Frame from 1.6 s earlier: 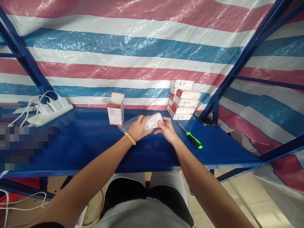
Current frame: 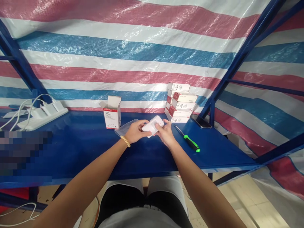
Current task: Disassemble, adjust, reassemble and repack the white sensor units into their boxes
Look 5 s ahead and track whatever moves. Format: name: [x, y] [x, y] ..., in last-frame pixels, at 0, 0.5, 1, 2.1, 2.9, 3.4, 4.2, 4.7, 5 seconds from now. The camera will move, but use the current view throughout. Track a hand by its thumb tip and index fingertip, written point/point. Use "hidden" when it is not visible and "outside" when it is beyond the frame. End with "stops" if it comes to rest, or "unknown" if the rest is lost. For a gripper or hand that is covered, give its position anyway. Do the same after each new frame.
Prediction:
white sensor unit with red circuit board: [153, 125] [156, 126] [152, 127] [136, 119] [135, 122] [148, 124] [144, 131] [142, 127] [142, 127]
green and black screwdriver: [188, 139] [188, 139] [188, 139] hidden [169, 133] [158, 132] [161, 131] [159, 127] [160, 120]
left hand: [152, 133]/[150, 124] [156, 137]/[153, 120] [153, 131]/[153, 126] [138, 117]/[135, 115] [136, 117]/[134, 117] [150, 126]/[141, 117] [149, 138]/[147, 125] [147, 132]/[145, 121] [144, 132]/[144, 121]
right hand: [156, 123]/[163, 121] [156, 125]/[157, 119] [158, 122]/[157, 127] [177, 121]/[176, 121] [167, 122]/[172, 120] [149, 126]/[158, 125] [160, 126]/[163, 124] [161, 128]/[160, 121] [162, 126]/[165, 119]

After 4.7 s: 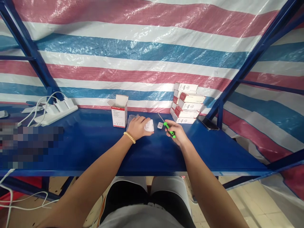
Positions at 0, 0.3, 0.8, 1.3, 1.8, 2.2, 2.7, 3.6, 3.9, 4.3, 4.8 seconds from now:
white sensor unit with red circuit board: [148, 126] [148, 126] [147, 126] [146, 125] [145, 124] [147, 125] [145, 123] [148, 128] [148, 128] [144, 127] [142, 127]
green and black screwdriver: [167, 127] [168, 119] [176, 123] [175, 124] [183, 124] [186, 108] [179, 116] [173, 124] [173, 123] [168, 124] [167, 126]
left hand: [152, 131]/[151, 120] [150, 131]/[149, 121] [149, 130]/[151, 120] [148, 129]/[149, 118] [148, 128]/[148, 118] [148, 129]/[149, 119] [148, 129]/[148, 118] [150, 133]/[151, 122] [150, 133]/[150, 122] [146, 132]/[147, 122] [144, 133]/[144, 123]
right hand: [167, 128]/[166, 121] [168, 125]/[172, 119] [182, 118]/[188, 120] [182, 121]/[188, 120] [191, 118]/[194, 119] [190, 97]/[191, 99] [189, 105]/[185, 110] [183, 117]/[181, 120] [181, 115]/[181, 118] [177, 116]/[178, 119] [178, 118]/[175, 124]

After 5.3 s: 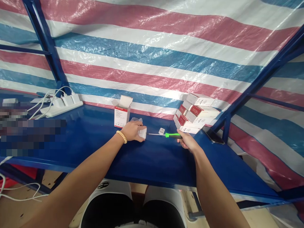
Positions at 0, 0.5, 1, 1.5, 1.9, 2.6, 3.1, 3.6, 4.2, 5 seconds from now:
green and black screwdriver: [167, 135] [166, 140] [166, 141] [166, 141] [173, 135] [169, 137] [169, 136] [170, 136] [168, 131] [169, 131]
left hand: [143, 140]/[146, 130] [143, 138]/[145, 128] [144, 138]/[145, 128] [144, 137]/[146, 125] [144, 138]/[147, 126] [146, 140]/[149, 128] [145, 140]/[149, 128] [146, 138]/[150, 125] [146, 133]/[147, 126] [147, 133]/[147, 128]
right hand: [177, 128]/[178, 140] [175, 138]/[177, 133] [181, 106]/[199, 100] [172, 146]/[173, 141] [183, 136]/[181, 135] [180, 137]/[179, 137] [180, 137]/[179, 138] [179, 136]/[179, 138] [179, 123]/[177, 129] [182, 124]/[178, 129]

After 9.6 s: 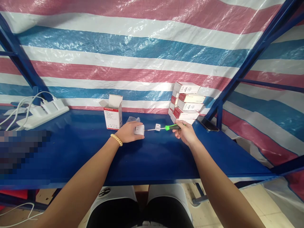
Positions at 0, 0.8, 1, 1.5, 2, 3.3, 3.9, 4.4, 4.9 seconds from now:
white sensor unit with red circuit board: [140, 130] [139, 130] [138, 129] [139, 125] [140, 123] [141, 121] [136, 119] [139, 121] [141, 121]
green and black screwdriver: [167, 128] [170, 127] [169, 126] [166, 114] [165, 117] [166, 118] [164, 110] stops
left hand: [145, 137]/[143, 124] [143, 137]/[143, 124] [141, 134]/[143, 123] [141, 129]/[143, 121] [145, 122]/[144, 119] [145, 118]/[144, 119] [152, 125]/[154, 126] [143, 128]/[143, 120] [141, 128]/[145, 119]
right hand: [175, 119]/[176, 123] [179, 123]/[180, 123] [178, 123]/[180, 124] [174, 113]/[176, 112] [173, 117]/[174, 118] [170, 127]/[171, 124] [151, 125]/[150, 127] [153, 126]/[152, 128] [160, 127]/[159, 129]

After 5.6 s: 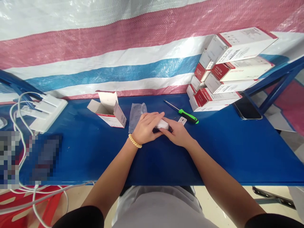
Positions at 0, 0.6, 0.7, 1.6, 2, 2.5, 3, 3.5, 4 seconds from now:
white sensor cover: hidden hidden hidden [159, 119] [164, 115] [157, 111] [147, 106] stops
left hand: [163, 130]/[164, 113] [157, 134]/[155, 117] [157, 134]/[156, 117] [151, 115]/[150, 115] [150, 117]/[152, 112] [147, 114]/[146, 110] [140, 111]/[136, 108] [151, 124]/[153, 114] [154, 133]/[156, 118]
right hand: [161, 128]/[158, 118] [167, 134]/[157, 121] [163, 133]/[158, 120] [169, 121]/[165, 116] [173, 116]/[172, 112] [169, 119]/[171, 112] [160, 133]/[159, 121] [160, 131]/[161, 119] [177, 118]/[177, 111]

